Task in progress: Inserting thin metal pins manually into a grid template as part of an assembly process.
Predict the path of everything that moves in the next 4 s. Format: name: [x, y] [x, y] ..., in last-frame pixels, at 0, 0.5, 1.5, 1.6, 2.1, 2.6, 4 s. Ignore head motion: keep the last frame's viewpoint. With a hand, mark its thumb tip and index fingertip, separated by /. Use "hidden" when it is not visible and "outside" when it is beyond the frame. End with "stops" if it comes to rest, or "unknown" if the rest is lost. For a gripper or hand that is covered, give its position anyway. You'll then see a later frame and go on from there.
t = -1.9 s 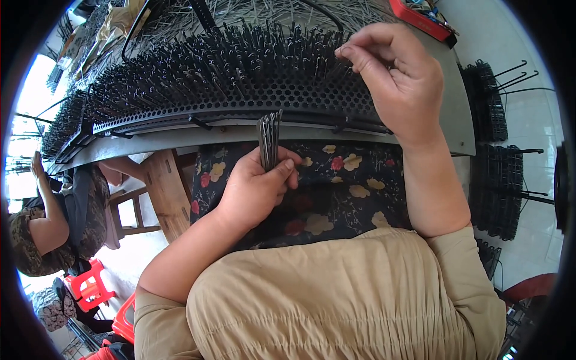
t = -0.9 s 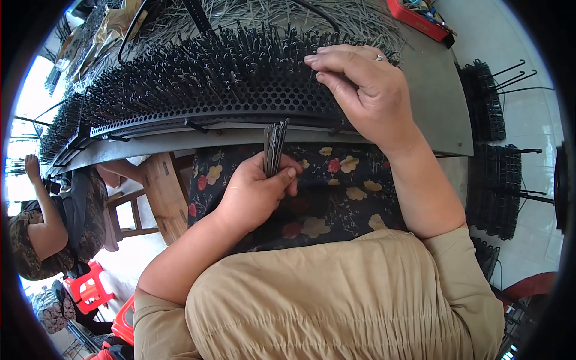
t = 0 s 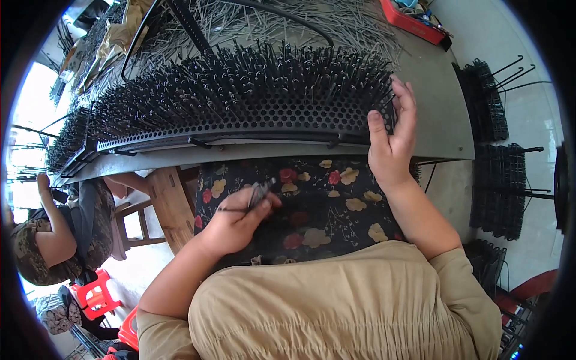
bundle of thin metal pins: [257, 196] [282, 132] [304, 138] [301, 137] [297, 132] [299, 135] hidden
black perforated grid rack: [241, 108] [232, 91] stops
thin metal pin: hidden hidden hidden hidden [318, 125] [365, 61] hidden
left hand: [268, 208]/[279, 204] [295, 146]/[304, 146] [315, 151]/[323, 152] [311, 155]/[319, 155] [307, 150]/[316, 147] [307, 151]/[315, 150] unknown
right hand: [371, 113]/[395, 86] [374, 87]/[400, 74] [354, 67]/[365, 45] [348, 65]/[359, 45] [320, 132]/[317, 104] [371, 62]/[385, 48] [332, 152]/[368, 98]

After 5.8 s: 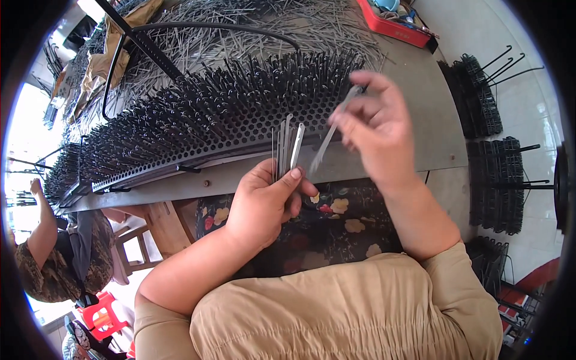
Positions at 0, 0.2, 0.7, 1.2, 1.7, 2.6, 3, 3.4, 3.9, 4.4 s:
bundle of thin metal pins: [285, 153] [284, 150] [281, 157] [281, 154] [293, 157] [288, 157] [291, 160] [287, 159] [300, 158] [290, 157]
thin metal pin: [333, 129] [320, 136] [357, 79] hidden hidden hidden hidden hidden hidden hidden
thin metal pin: hidden hidden [302, 148] [304, 145] [360, 82] hidden hidden hidden hidden hidden
thin metal pin: hidden hidden hidden hidden hidden [310, 151] [364, 84] hidden hidden hidden
thin metal pin: hidden hidden hidden hidden hidden hidden [319, 157] [320, 159] [366, 98] hidden
left hand: [295, 170]/[300, 171] [297, 166]/[301, 162] [295, 171]/[293, 170] [295, 171]/[296, 168] [298, 174]/[304, 170] [296, 172]/[300, 172] [299, 175]/[307, 170] [296, 174]/[303, 170] [303, 177]/[315, 168] [296, 174]/[308, 171]
right hand: [340, 114]/[347, 88] [325, 132]/[329, 97] [361, 79]/[383, 53] [328, 115]/[331, 90] [363, 84]/[388, 64] [339, 111]/[344, 93] [368, 83]/[387, 65] [354, 84]/[354, 77] [381, 86]/[397, 72] [352, 109]/[353, 102]

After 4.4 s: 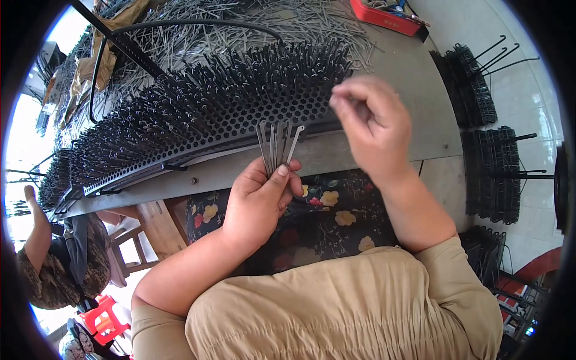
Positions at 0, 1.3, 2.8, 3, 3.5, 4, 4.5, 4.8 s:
bundle of thin metal pins: [276, 150] [286, 149] [218, 175] [204, 175] [207, 172] [208, 172] [211, 173] [218, 171]
thin metal pin: [294, 145] [321, 137] hidden hidden hidden hidden hidden hidden
small pinch of metal pins: hidden hidden [253, 109] [240, 90] [247, 95] [226, 112] hidden hidden
thin metal pin: hidden hidden [229, 164] [214, 165] [218, 161] [221, 160] [224, 162] [232, 161]
left hand: [283, 167]/[295, 164] [294, 165]/[300, 160] [230, 186]/[235, 186] [217, 185]/[221, 185] [220, 183]/[223, 182] [221, 181]/[225, 182] [224, 183]/[228, 181] [229, 182]/[235, 181]
right hand: [338, 98]/[339, 90] [333, 121]/[334, 108] [260, 94]/[270, 62] [251, 80]/[255, 63] [262, 85]/[261, 72] [241, 103]/[234, 99] [231, 92]/[216, 79] [219, 111]/[204, 94]

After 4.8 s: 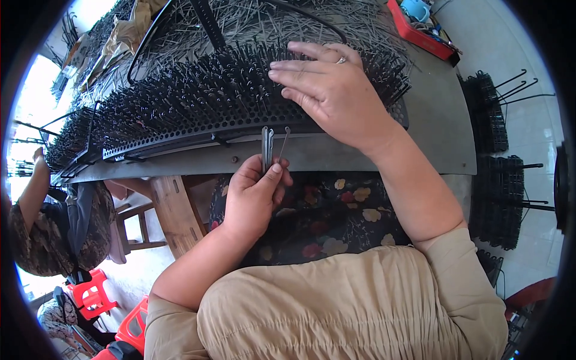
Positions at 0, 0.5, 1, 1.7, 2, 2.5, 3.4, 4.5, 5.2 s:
bundle of thin metal pins: [269, 151] [284, 150] [284, 147] [288, 147] [287, 147] [289, 146] [284, 140] [302, 138] [316, 143]
thin metal pin: [284, 144] [327, 89] hidden hidden hidden hidden hidden hidden hidden
thin metal pin: hidden hidden [295, 150] [342, 76] [334, 77] hidden hidden hidden hidden
left hand: [278, 164]/[284, 164] [285, 168]/[297, 163] [285, 166]/[299, 162] [287, 167]/[299, 164] [286, 166]/[299, 165] [288, 164]/[300, 163] [291, 160]/[302, 158] [306, 154]/[316, 157] [313, 160]/[328, 163]
right hand: [291, 92]/[282, 73] [338, 74]/[349, 58] [321, 109]/[320, 101] [348, 78]/[364, 57] [341, 80]/[345, 67] [319, 95]/[304, 64] [324, 127]/[328, 89] [329, 133]/[321, 110] [347, 109]/[347, 98]

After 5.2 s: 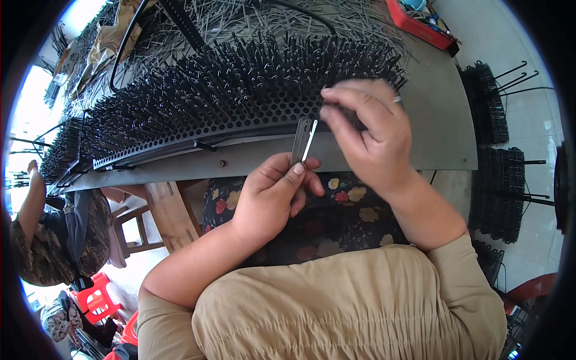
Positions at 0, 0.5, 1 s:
thin metal pin: [310, 141] [350, 71] [326, 79]
right hand: [333, 108]/[332, 96] [354, 75]/[367, 57] [340, 82]/[338, 72]

